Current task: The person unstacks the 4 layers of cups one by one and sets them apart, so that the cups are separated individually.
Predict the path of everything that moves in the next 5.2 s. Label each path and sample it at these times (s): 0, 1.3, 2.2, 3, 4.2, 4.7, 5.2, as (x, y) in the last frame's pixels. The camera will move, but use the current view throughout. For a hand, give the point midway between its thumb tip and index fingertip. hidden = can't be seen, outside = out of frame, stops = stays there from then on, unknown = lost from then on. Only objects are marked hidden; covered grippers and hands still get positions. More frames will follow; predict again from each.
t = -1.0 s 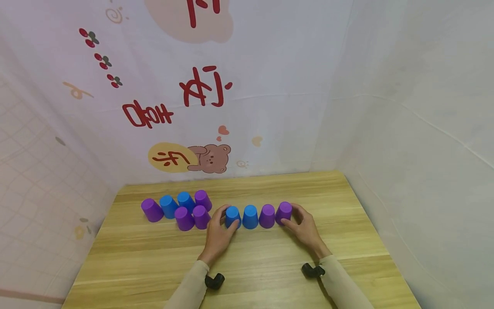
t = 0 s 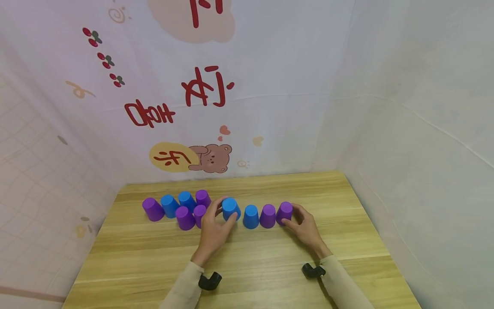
blue plastic cup: (231, 209) (197, 201) (161, 204) (158, 214) (164, 221) stops
left hand: (232, 207) (195, 199) (158, 203) (154, 212) (161, 218) stops

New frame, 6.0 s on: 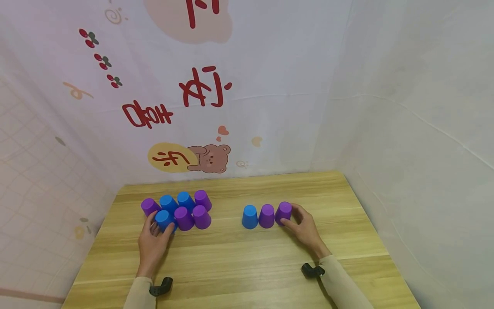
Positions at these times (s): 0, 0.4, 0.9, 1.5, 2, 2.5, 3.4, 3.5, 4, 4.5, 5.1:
left hand: (162, 219) (161, 221) (158, 218) (179, 208) (214, 211) (239, 215) (250, 211) (250, 211) (251, 213) (251, 213) (247, 210)

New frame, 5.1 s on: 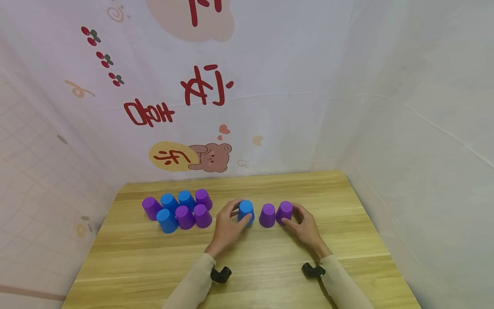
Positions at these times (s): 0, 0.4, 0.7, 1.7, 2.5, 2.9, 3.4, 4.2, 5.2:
blue plastic cup: (246, 212) (240, 207) (234, 204) (196, 201) (152, 195) (135, 202) (133, 210) (142, 221) (146, 224)
left hand: (248, 208) (241, 203) (235, 201) (193, 198) (148, 193) (130, 197) (126, 207) (135, 217) (141, 221)

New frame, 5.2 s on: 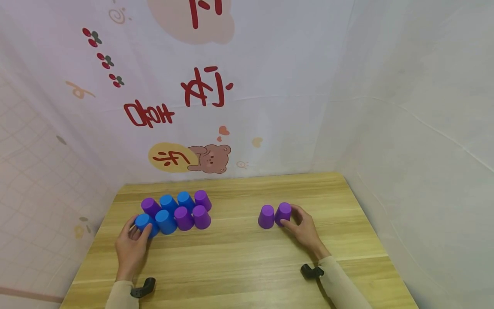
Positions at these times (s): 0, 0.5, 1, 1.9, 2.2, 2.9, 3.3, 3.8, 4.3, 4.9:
left hand: (140, 222) (140, 222) (138, 220) (177, 201) (201, 200) (249, 208) (261, 211) (269, 213) stops

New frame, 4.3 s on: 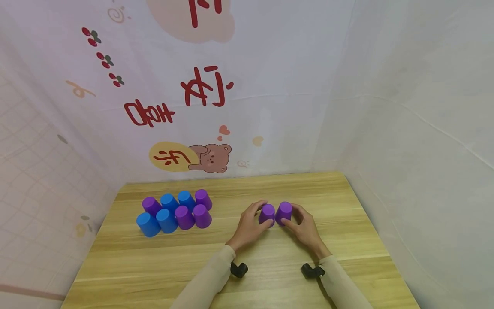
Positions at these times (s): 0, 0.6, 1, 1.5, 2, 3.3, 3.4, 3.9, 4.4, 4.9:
purple plastic cup: (267, 215) (267, 215) (266, 215) (258, 215) (246, 217) (197, 234) (191, 236) (166, 239) (150, 243) (143, 243)
left hand: (270, 212) (270, 212) (268, 212) (260, 212) (248, 214) (193, 232) (187, 233) (161, 237) (143, 239) (135, 240)

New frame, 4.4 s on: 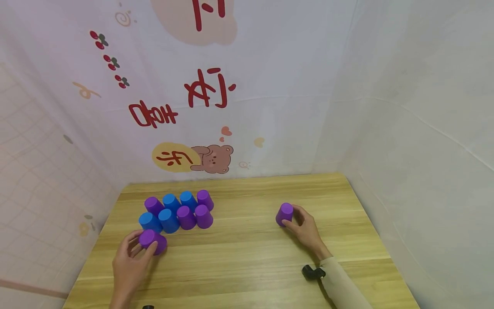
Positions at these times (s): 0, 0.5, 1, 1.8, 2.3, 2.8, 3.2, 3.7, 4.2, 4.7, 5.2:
purple plastic cup: (285, 215) (285, 215) (285, 215) (285, 215) (284, 214) (279, 211) (260, 213) (226, 223) (191, 237) (177, 238) (170, 238)
right hand: (285, 216) (285, 216) (285, 216) (285, 216) (285, 216) (279, 213) (261, 214) (225, 224) (189, 240) (173, 240) (166, 240)

